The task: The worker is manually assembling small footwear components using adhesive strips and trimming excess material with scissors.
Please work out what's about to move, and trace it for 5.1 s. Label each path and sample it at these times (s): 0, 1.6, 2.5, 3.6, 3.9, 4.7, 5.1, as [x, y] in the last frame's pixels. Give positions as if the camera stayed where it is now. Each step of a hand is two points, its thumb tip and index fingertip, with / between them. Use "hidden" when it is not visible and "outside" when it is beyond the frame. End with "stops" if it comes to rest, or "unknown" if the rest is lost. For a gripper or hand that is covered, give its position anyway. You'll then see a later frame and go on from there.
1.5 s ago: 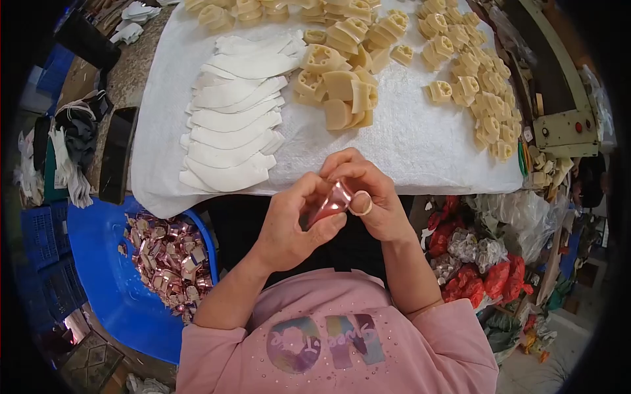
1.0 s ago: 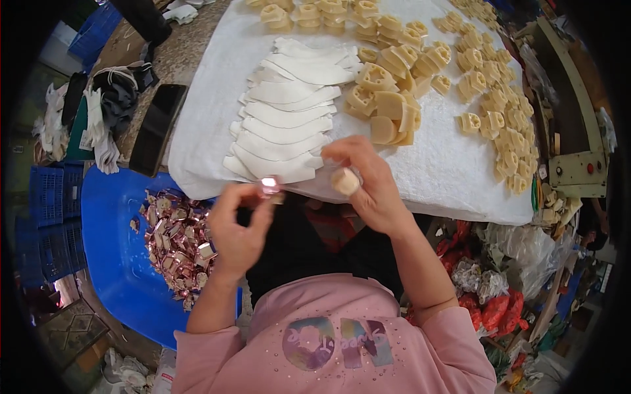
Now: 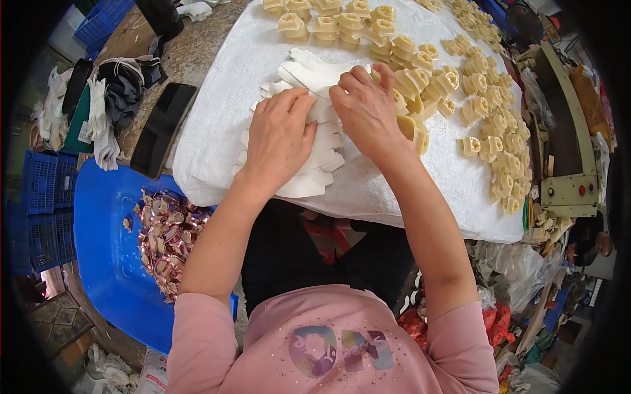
curved white-backed pink foil strip: [317, 79] [322, 73] [314, 158] [404, 147] [415, 182] [417, 184] [407, 186]
small bunch of beige heel blocks: hidden hidden hidden [426, 137] [446, 136] [449, 125] [449, 125]
nested stack of beige heel blocks: [415, 133] [415, 133] [415, 133] [415, 133] [415, 133] [411, 151] [412, 148]
left hand: [309, 125]/[313, 100] [309, 128]/[311, 105] [307, 151]/[333, 152] [393, 146]/[409, 133] [402, 190]/[408, 175] [401, 194]/[407, 175] [404, 189]/[410, 174]
right hand: [345, 101]/[344, 103] [359, 88]/[352, 79] [350, 195]/[350, 182] [429, 163]/[434, 139] [447, 160]/[453, 135] [418, 181]/[425, 156] [417, 186]/[432, 165]

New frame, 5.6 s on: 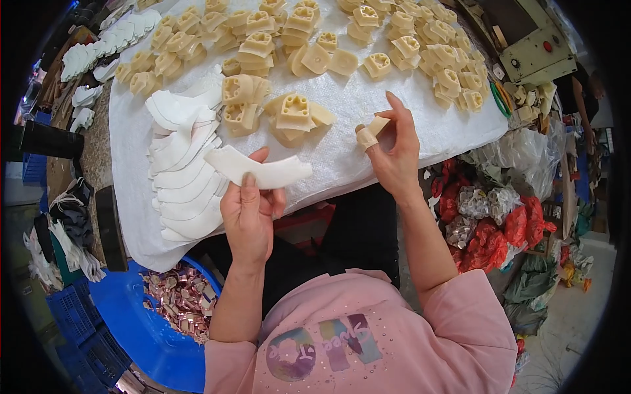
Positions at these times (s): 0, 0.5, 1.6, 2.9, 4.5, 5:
curved white-backed pink foil strip: [260, 173] [256, 185] [254, 212] [281, 215] [311, 206] [305, 210]
beige plastic heel block: [376, 127] [397, 137] [283, 217] [289, 211] [301, 221] [293, 215]
left hand: [248, 178]/[265, 154] [239, 190]/[259, 166] [258, 218]/[278, 193] [274, 219]/[274, 203] [298, 237]/[299, 232] [287, 227]/[286, 225]
right hand: [358, 134]/[374, 112] [398, 144]/[406, 125] [299, 203]/[294, 200] [300, 221]/[293, 211] [329, 214]/[305, 205] [306, 223]/[294, 205]

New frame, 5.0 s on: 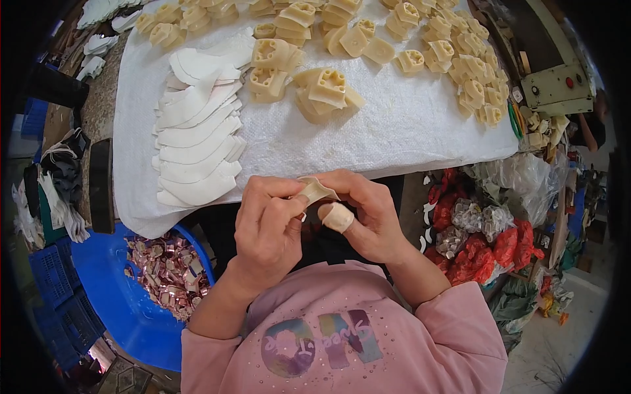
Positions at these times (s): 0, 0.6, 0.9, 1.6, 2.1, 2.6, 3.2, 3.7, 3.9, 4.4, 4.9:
curved white-backed pink foil strip: [323, 189] [329, 184] [325, 186] [328, 211] [319, 196] [334, 214] [302, 193] [307, 190] [303, 189] [292, 189] [282, 181]
beige plastic heel block: [313, 192] [318, 192] [318, 187] [309, 204] [311, 184] [320, 192] [321, 187] [320, 208] [325, 226] [300, 194] [296, 187]
left hand: [300, 206]/[301, 203] [306, 203]/[308, 201] [306, 203]/[306, 201] [305, 205]/[302, 211] [307, 193]/[302, 181] [323, 200]/[314, 191] [302, 209]/[310, 157] [293, 204]/[306, 147] [312, 221]/[307, 156] [291, 185]/[283, 147] [270, 198]/[272, 134]
right hand: [324, 203]/[312, 183] [346, 188]/[328, 186] [334, 186]/[321, 184] [314, 200]/[301, 172] [320, 188]/[318, 173] [328, 187]/[331, 178] [326, 198]/[323, 159] [316, 183]/[303, 177] [307, 206]/[301, 201] [314, 202]/[290, 170] [316, 181]/[315, 150]

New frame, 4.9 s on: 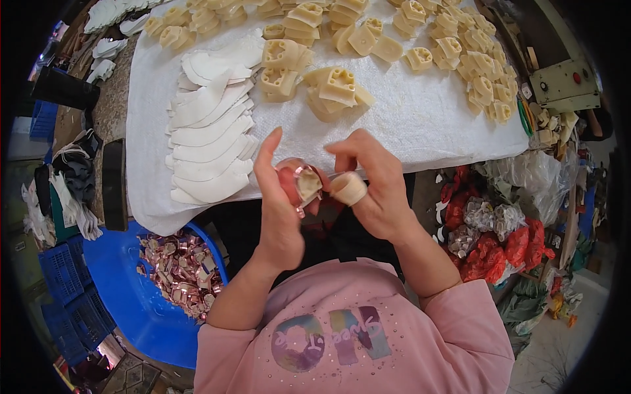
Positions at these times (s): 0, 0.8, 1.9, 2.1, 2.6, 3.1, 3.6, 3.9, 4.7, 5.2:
curved white-backed pink foil strip: [293, 178] [308, 182] [312, 157] [319, 160] [306, 171] [292, 168] [244, 174] [151, 222] hidden hidden
beige plastic heel block: [307, 184] [314, 195] [309, 180] [305, 179] [304, 180] [300, 186] [249, 191] [156, 229] hidden hidden
left hand: [281, 194]/[283, 133] [317, 205]/[314, 171] [325, 180]/[296, 169] [326, 185]/[298, 171] [310, 190]/[306, 183] [265, 171]/[294, 179] [232, 186]/[247, 181] [151, 237]/[146, 224] [164, 207]/[158, 179] [229, 158]/[225, 129]
right hand: [327, 178]/[325, 148] [323, 180]/[325, 175] [327, 165]/[311, 149] [337, 171]/[316, 147] [314, 185]/[321, 170] [309, 165]/[306, 163] [341, 212]/[332, 198] outside [340, 172]/[334, 142] [240, 84]/[226, 83]

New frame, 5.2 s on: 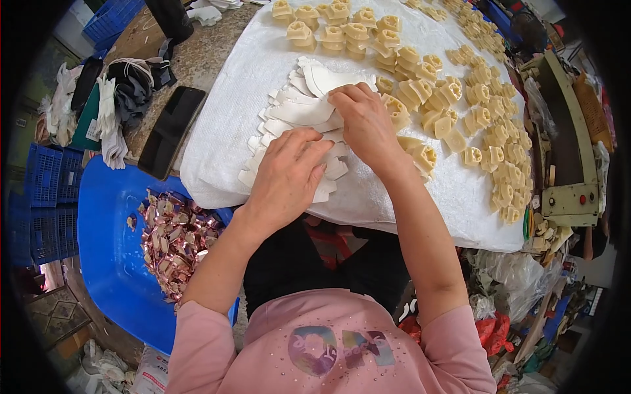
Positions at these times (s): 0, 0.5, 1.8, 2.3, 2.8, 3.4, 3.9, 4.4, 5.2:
curved white-backed pink foil strip: [304, 111] [307, 109] [360, 158] [359, 161] [360, 202] [359, 209] [361, 211] [362, 223] [367, 235]
beige plastic heel block: hidden hidden [417, 155] [452, 165] [393, 223] [388, 231] [383, 224] [377, 221] [372, 239]
nested stack of beige heel blocks: [419, 159] [419, 159] [406, 157] stops
left hand: [315, 170]/[328, 145] [318, 162]/[337, 135] [361, 160]/[382, 151] [365, 162]/[379, 152] [370, 210]/[387, 200] [365, 216]/[386, 208] [353, 211]/[363, 199] [369, 224]/[370, 213] [382, 237]/[372, 232]
right hand: [347, 113]/[336, 106] [349, 115]/[339, 102] [422, 179]/[423, 155] [452, 171]/[460, 158] [392, 229]/[417, 214] [394, 229]/[411, 225] [386, 236]/[401, 227] [385, 241]/[389, 241] [380, 251]/[381, 244]

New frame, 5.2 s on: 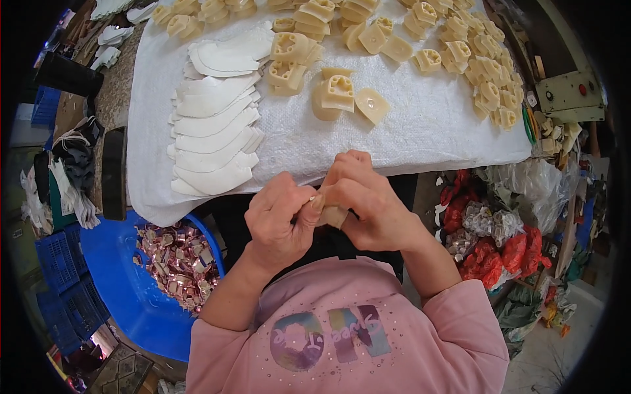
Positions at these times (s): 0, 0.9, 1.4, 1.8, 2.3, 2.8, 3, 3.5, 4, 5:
curved white-backed pink foil strip: [314, 199] [342, 183] [341, 187] [340, 208] [334, 194] [337, 197] [339, 198] [323, 188] [312, 183] [310, 190]
beige plastic heel block: [318, 202] [325, 209] [329, 191] [327, 202] [324, 190] [325, 176] [332, 181] [338, 182] [325, 198] [319, 194]
left hand: [327, 198]/[314, 194] [317, 220]/[312, 215] [321, 206]/[322, 200] [323, 209]/[312, 212] [318, 199]/[313, 192] [325, 183]/[318, 179] [333, 189]/[325, 180] [336, 207]/[336, 201] [319, 195]/[319, 151] [315, 190]/[305, 152]
right hand: [339, 211]/[329, 206] [353, 189]/[337, 180] [345, 197]/[326, 183] [334, 200]/[324, 181] [327, 175]/[319, 152] [337, 177]/[338, 168] [333, 182]/[339, 172] [343, 197]/[335, 152] [326, 209]/[326, 176] [332, 199]/[307, 176]

